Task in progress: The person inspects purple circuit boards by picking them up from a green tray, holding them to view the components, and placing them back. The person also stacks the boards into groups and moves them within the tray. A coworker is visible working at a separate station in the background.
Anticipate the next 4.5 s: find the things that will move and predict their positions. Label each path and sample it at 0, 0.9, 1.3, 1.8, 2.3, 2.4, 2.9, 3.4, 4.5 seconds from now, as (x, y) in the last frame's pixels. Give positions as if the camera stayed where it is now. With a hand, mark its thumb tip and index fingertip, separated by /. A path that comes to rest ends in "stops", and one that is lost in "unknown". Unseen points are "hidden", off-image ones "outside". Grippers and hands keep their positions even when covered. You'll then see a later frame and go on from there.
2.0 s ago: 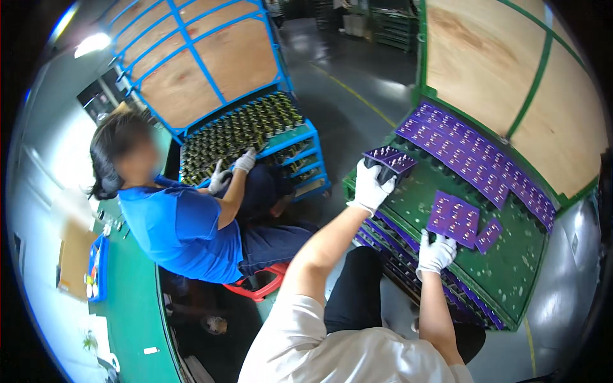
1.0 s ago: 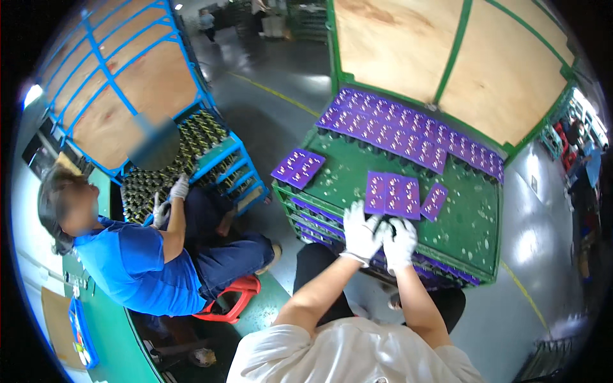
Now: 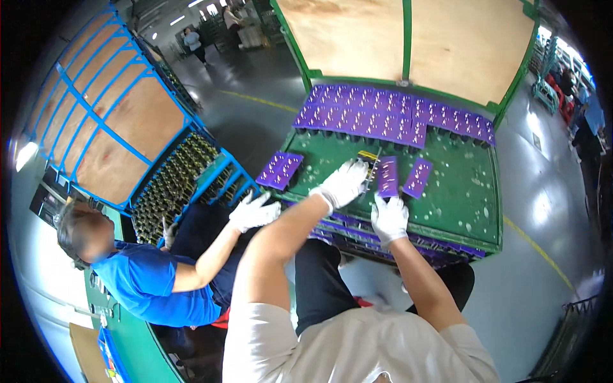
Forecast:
pair of purple circuit boards: (369, 168) (350, 176) (350, 179) (301, 169) (288, 171) stops
left hand: (362, 188)/(365, 169) (353, 196)/(351, 175) (352, 200)/(348, 179) (309, 188)/(300, 174) (292, 186)/(283, 177) (292, 187)/(282, 177) (366, 211)/(357, 196) (392, 198)/(384, 185) (391, 202)/(381, 191)
right hand: (376, 208)/(380, 196) (379, 206)/(385, 193) (377, 206)/(383, 192) (376, 208)/(382, 195) (377, 208)/(383, 199) (376, 208)/(382, 200) (413, 202)/(417, 201) (421, 184)/(426, 182) (413, 191)/(411, 186)

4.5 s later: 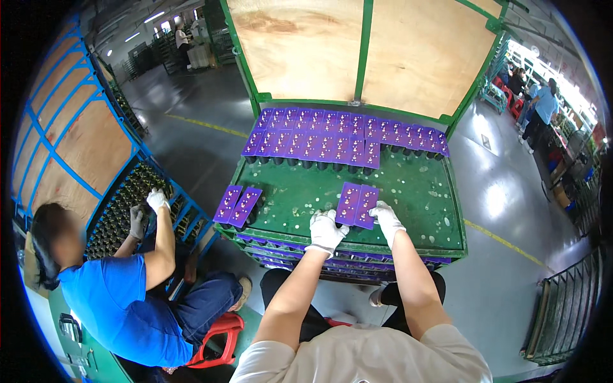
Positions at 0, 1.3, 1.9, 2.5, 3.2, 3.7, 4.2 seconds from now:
pair of purple circuit boards: (357, 206) (352, 197) (269, 216) (277, 202) (283, 198) stops
left hand: (348, 226)/(337, 216) (357, 219)/(347, 201) (280, 233)/(266, 221) (286, 224)/(269, 213) (353, 290)/(351, 288) (351, 283)/(348, 280) (350, 284)/(347, 283)
right hand: (368, 212)/(366, 207) (382, 206)/(373, 204) (383, 206)/(374, 205) (384, 207)/(379, 206) (377, 209)/(376, 209) stops

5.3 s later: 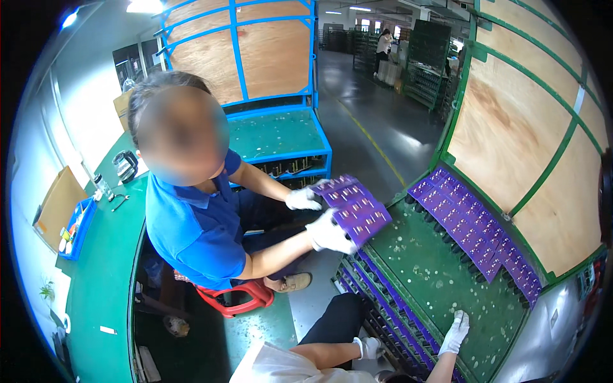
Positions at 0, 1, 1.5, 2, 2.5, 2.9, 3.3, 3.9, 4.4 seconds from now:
purple three-board circuit panel: (463, 233) (463, 233) (463, 233) (461, 238) (459, 249) (445, 282) (466, 251) (434, 295) (435, 295)
pair of purple circuit boards: (487, 260) (487, 260) (487, 260) (485, 264) (485, 273) (473, 311) (490, 285) (462, 324) (461, 323)
row of five purple circuit boards: (487, 226) (487, 226) (487, 226) (491, 233) (484, 235) (474, 269) (484, 259) (464, 276) (464, 276)
left hand: (380, 353)/(379, 349) (373, 355)/(373, 350) (442, 285)/(445, 275) (455, 250)/(446, 233) (453, 261)/(453, 244) (435, 297)/(435, 276) (464, 258)/(456, 243) (420, 307)/(424, 290) (394, 280)/(394, 278)
right hand: (460, 313)/(459, 312) (453, 312)/(452, 312) (446, 310)/(460, 308) (468, 274)/(486, 275) (463, 285)/(478, 282) (453, 321)/(461, 318) (486, 288)/(482, 297) (444, 332)/(458, 328) (443, 336)/(455, 330)

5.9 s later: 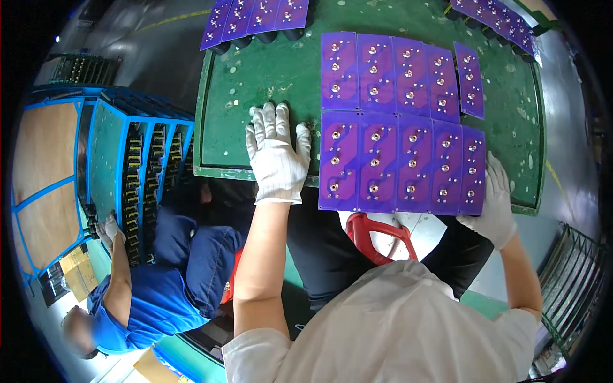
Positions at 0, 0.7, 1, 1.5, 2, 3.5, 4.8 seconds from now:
purple three-board circuit panel: (376, 162) (376, 162) (376, 162) (376, 162) (376, 162) (377, 158) (471, 182)
pair of purple circuit boards: (458, 169) (458, 169) (458, 169) (458, 169) (458, 169) (446, 161) (469, 156)
left hand: (302, 129)/(280, 106) (296, 131)/(277, 107) (296, 130)/(277, 108) (294, 131)/(276, 108) (292, 130)/(276, 108) (306, 171)/(304, 150) (459, 141)/(439, 103)
right hand: (454, 206)/(475, 162) (457, 215)/(470, 162) (458, 212)/(470, 161) (458, 210)/(468, 163) (456, 211)/(469, 163) (432, 193)/(465, 156) (470, 153)/(467, 142)

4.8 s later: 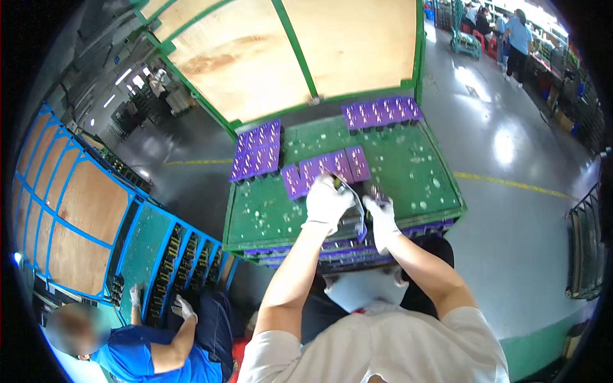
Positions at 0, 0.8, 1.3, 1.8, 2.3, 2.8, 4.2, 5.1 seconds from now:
purple three-board circuit panel: (351, 203) (318, 220) (308, 234) (262, 260) (208, 275) (193, 304) hidden hidden
left hand: (344, 192)/(330, 181) (312, 235)/(302, 231) (306, 250)/(287, 240) (270, 285)/(256, 272) (209, 296)/(203, 289) (198, 321)/(195, 319) (353, 233)/(334, 225) (361, 226)/(335, 210)
right hand: (362, 198)/(365, 196) (367, 231)/(378, 216) (325, 253)/(330, 234) (287, 277)/(284, 260) (227, 287)/(222, 262) (206, 310)/(203, 290) (377, 216)/(384, 186) (371, 212)/(379, 187)

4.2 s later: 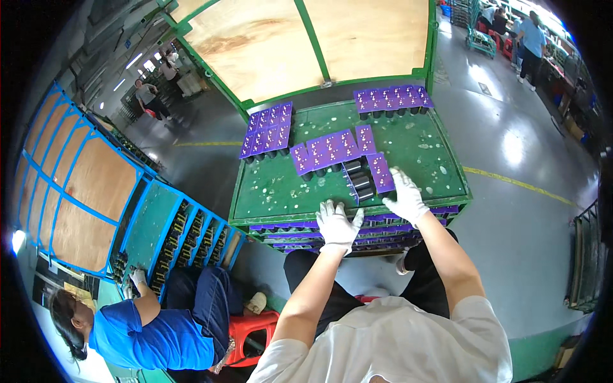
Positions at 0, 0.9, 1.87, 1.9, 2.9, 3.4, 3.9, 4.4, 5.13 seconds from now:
pair of purple circuit boards: (370, 176) (374, 181) (317, 209) (313, 212) (280, 243) (286, 250) (272, 251) (232, 259) hidden
left hand: (360, 213)/(342, 205) (368, 207)/(344, 189) (335, 230)/(299, 202) (331, 233)/(299, 203) (257, 261)/(263, 242) (289, 264)/(288, 250) (279, 263)/(276, 250) (227, 265)/(227, 251) (218, 244)/(221, 238)
right hand: (385, 198)/(393, 169) (378, 194)/(388, 170) (339, 241)/(341, 193) (337, 244)/(337, 195) (307, 276)/(299, 227) (308, 276)/(297, 230) (301, 277)/(284, 226) (347, 199)/(355, 177) (345, 164)/(362, 150)

